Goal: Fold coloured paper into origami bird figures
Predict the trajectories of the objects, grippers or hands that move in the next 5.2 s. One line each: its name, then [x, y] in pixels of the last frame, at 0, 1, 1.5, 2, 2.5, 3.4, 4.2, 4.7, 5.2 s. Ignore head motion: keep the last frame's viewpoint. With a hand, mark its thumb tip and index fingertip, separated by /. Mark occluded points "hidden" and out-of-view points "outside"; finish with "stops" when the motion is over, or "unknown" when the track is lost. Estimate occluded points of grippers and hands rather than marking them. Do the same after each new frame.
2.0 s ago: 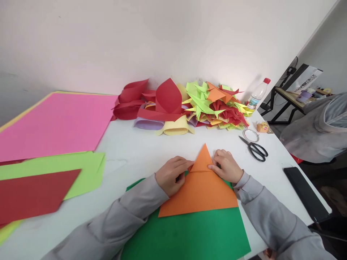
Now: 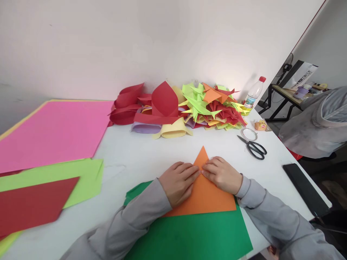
orange folded paper: [203, 189] [201, 189] [200, 188] [200, 191] [199, 191] [199, 196] [205, 194] [212, 170] [211, 170]
left hand: [191, 182]/[202, 173] [181, 180]/[194, 178] [179, 165]/[186, 163] [185, 171]/[188, 176] [192, 167]/[194, 165] [190, 160]/[199, 168] [190, 178]/[180, 191] [196, 170]/[197, 160] [198, 173]/[197, 162]
right hand: [204, 175]/[201, 175] [215, 172]/[213, 176] [216, 171]/[212, 176] [213, 174]/[210, 173] [220, 173]/[211, 179] [210, 175]/[217, 179] [221, 175]/[212, 152] [221, 162]/[228, 141] [222, 161]/[228, 141]

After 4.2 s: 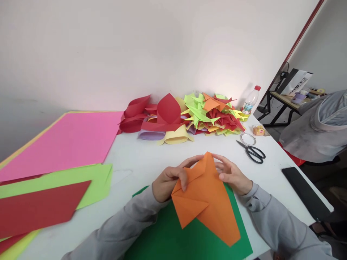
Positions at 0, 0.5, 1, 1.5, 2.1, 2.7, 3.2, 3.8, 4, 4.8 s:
orange folded paper: [205, 195] [212, 173] [211, 173] [212, 173] [209, 179] [208, 191] [208, 192] [208, 192] [208, 191] [209, 181]
left hand: [191, 179]/[182, 192] [197, 173]/[198, 164] [199, 175]/[198, 166] [200, 175]/[198, 166] [195, 168]/[196, 168] [199, 173]/[198, 178] [199, 173]/[194, 180] [198, 173]/[192, 180] [198, 172]/[191, 181] [198, 178]/[196, 166]
right hand: [219, 177]/[211, 156] [220, 165]/[227, 146] [220, 164]/[227, 145] [220, 164]/[226, 146] [220, 162]/[226, 146] [218, 166]/[222, 152] [219, 165]/[222, 152] [218, 165]/[221, 153] [219, 164]/[221, 153] [224, 158]/[228, 150]

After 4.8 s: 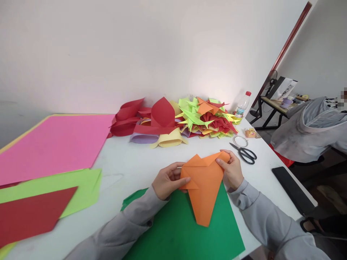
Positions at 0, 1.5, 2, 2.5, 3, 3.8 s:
orange folded paper: [203, 182] [195, 193] [194, 189] [193, 185] [196, 176] [197, 188]
left hand: [192, 179]/[190, 168] [188, 175]/[188, 167] [181, 170]/[185, 164] [180, 170]/[183, 164] [184, 168]/[186, 168] [192, 176]/[190, 177]
right hand: [217, 159]/[221, 152] [205, 181]/[200, 178] [205, 170]/[204, 174] [207, 166]/[203, 166] [211, 166]/[205, 162] [208, 173]/[210, 172]

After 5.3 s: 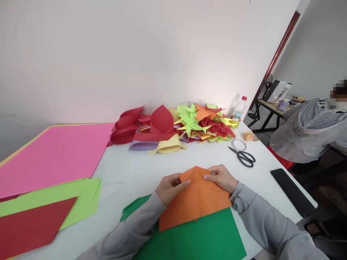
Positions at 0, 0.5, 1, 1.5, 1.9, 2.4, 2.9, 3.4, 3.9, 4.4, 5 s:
orange folded paper: [196, 196] [196, 196] [195, 196] [195, 195] [194, 194] [196, 193] [192, 194] [208, 184] [201, 206] [198, 198] [199, 197]
left hand: [191, 181]/[189, 183] [186, 175]/[180, 185] [187, 178]/[181, 186] [187, 179]/[182, 185] [186, 179]/[182, 184] [187, 179]/[184, 184] [185, 177]/[186, 183] [192, 182]/[188, 169] [186, 187]/[193, 181] [192, 198]/[195, 181] [185, 181]/[188, 184]
right hand: [203, 177]/[202, 179] [204, 176]/[204, 178] [205, 172]/[205, 178] [207, 175]/[207, 179] [206, 179]/[208, 180] [206, 174]/[210, 178] [202, 182]/[198, 168] [214, 175]/[194, 175] [221, 168]/[211, 170] [208, 180]/[205, 169] [204, 175]/[204, 182]

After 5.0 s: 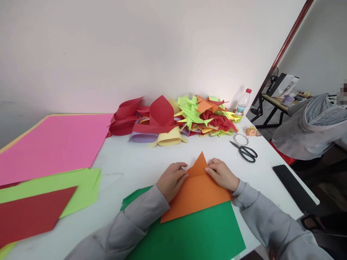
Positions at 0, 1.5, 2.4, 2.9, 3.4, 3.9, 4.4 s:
orange folded paper: [200, 190] [198, 189] [196, 191] [196, 190] [197, 192] [196, 193] [198, 164]
left hand: [185, 174]/[188, 177] [185, 173]/[184, 177] [186, 179]/[185, 179] [185, 173]/[185, 178] [184, 176]/[196, 174] [190, 175]/[192, 163] [183, 162]/[183, 154]
right hand: [205, 169]/[205, 175] [206, 166]/[210, 171] [200, 166]/[209, 167] [204, 164]/[209, 168] [203, 165]/[209, 165] [201, 172]/[206, 170] [230, 152]/[213, 151]

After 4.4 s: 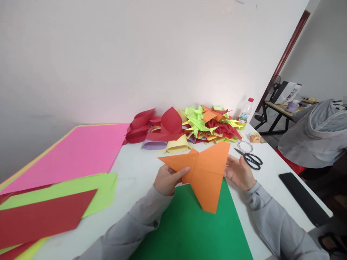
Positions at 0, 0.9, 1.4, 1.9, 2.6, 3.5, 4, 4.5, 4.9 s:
orange folded paper: [204, 170] [213, 181] [223, 195] [221, 214] [220, 212] [214, 216] [213, 219] stops
left hand: [191, 168]/[190, 160] [195, 176]/[197, 171] [199, 184]/[202, 188] [206, 192]/[212, 189] [194, 173]/[197, 177] [207, 181]/[201, 192] [206, 181]/[204, 187] [206, 181]/[199, 188] [200, 175]/[199, 183]
right hand: [234, 158]/[218, 157] [220, 171]/[218, 167] unknown

